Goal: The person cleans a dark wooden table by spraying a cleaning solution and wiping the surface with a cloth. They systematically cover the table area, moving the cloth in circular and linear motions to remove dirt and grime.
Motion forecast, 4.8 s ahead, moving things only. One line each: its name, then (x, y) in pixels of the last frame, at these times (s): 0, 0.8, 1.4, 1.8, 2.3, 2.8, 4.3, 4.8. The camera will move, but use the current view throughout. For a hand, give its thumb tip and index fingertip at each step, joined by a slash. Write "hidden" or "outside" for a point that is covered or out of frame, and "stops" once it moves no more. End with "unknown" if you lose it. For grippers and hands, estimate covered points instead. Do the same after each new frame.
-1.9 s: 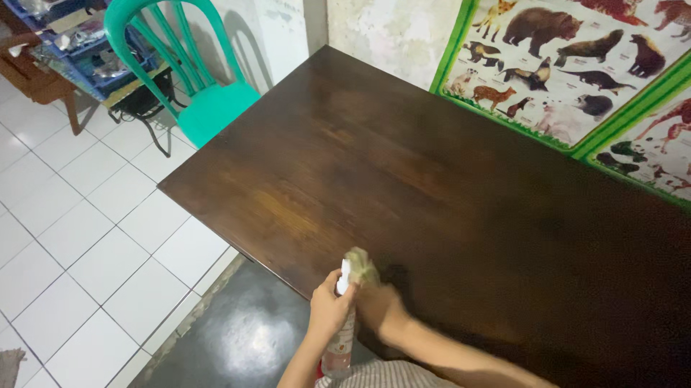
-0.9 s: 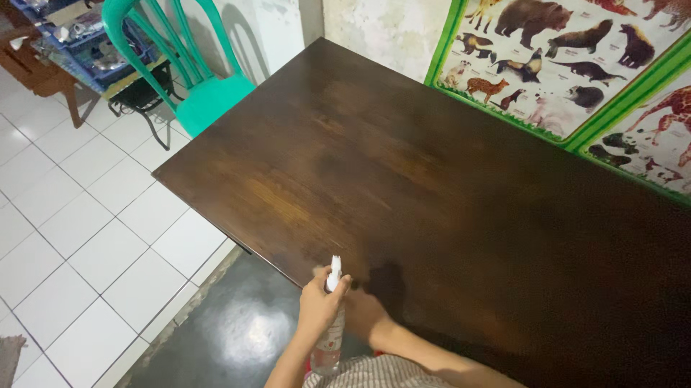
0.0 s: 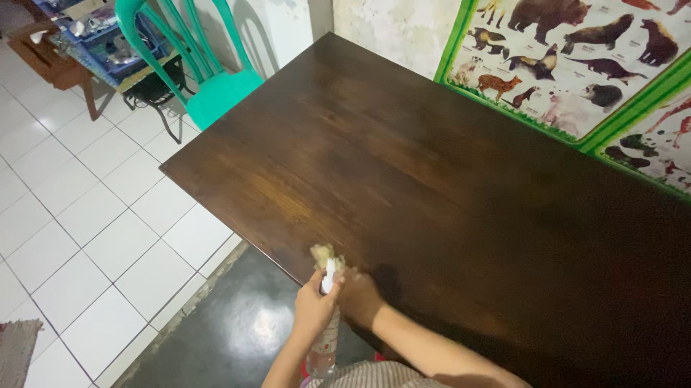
clear spray bottle with white nozzle: (325, 321) (297, 314) (263, 299) (247, 293) (249, 271) (247, 258) (256, 233) (268, 202)
beige cleaning cloth: (326, 260) (399, 193) (398, 191) (334, 183) (354, 177) (333, 150) (284, 189) (439, 146)
left hand: (340, 281)/(330, 272) (309, 273)/(299, 267) (279, 259)/(272, 253) (264, 255)/(259, 249) (264, 235)/(257, 232) (257, 227)/(252, 227) (267, 200)/(261, 201) (282, 176)/(278, 176)
right hand: (342, 289)/(339, 277) (390, 204)/(399, 188) (407, 206)/(415, 207) (334, 194)/(333, 170) (370, 191)/(375, 197) (328, 164)/(337, 152) (311, 189)/(310, 189) (423, 144)/(433, 145)

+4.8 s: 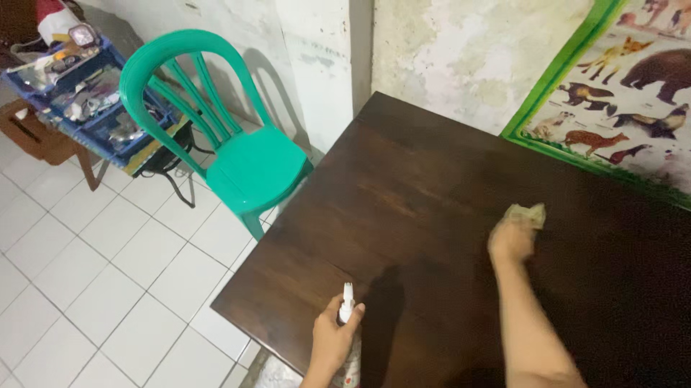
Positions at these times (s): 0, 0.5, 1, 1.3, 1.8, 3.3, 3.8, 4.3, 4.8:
clear spray bottle with white nozzle: (348, 343) (337, 291) (373, 257) (347, 263) (340, 258) (317, 282) (301, 307) (299, 304) (322, 315)
beige cleaning cloth: (525, 218) (337, 209) (491, 176) (363, 178) (474, 162) (297, 228) (344, 156) (305, 215) (439, 170)
left hand: (361, 307)/(350, 297) (351, 262)/(344, 256) (391, 228)/(382, 230) (358, 245)/(352, 235) (351, 243)/(345, 234) (327, 276)/(320, 260) (310, 304)/(301, 293) (311, 302)/(303, 287) (332, 307)/(324, 297)
right hand: (504, 215)/(514, 214) (356, 223)/(351, 218) (481, 183)/(488, 190) (356, 205)/(363, 203) (472, 183)/(483, 186) (312, 231)/(315, 223) (339, 170)/(343, 158) (326, 227)/(330, 230) (431, 187)/(438, 185)

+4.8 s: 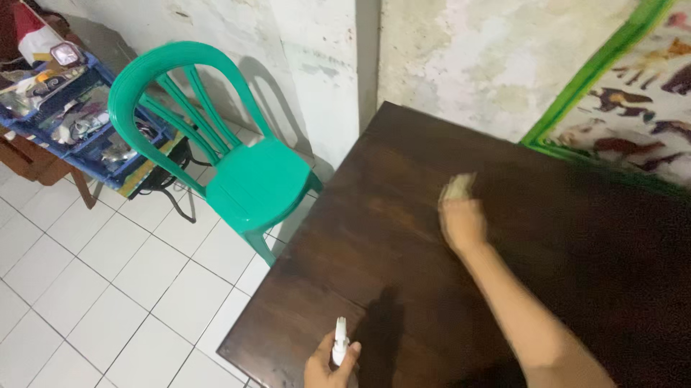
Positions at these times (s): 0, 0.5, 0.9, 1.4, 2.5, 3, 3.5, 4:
clear spray bottle with white nozzle: (342, 356) outside outside outside outside outside outside outside
beige cleaning cloth: (458, 190) (418, 319) (606, 280) outside (615, 370) outside outside outside
left hand: (354, 347)/(343, 333) (392, 379)/(382, 371) outside outside outside outside outside outside/(659, 383)
right hand: (450, 208)/(457, 205) (441, 351)/(445, 360) (592, 297)/(597, 298) outside outside outside outside outside

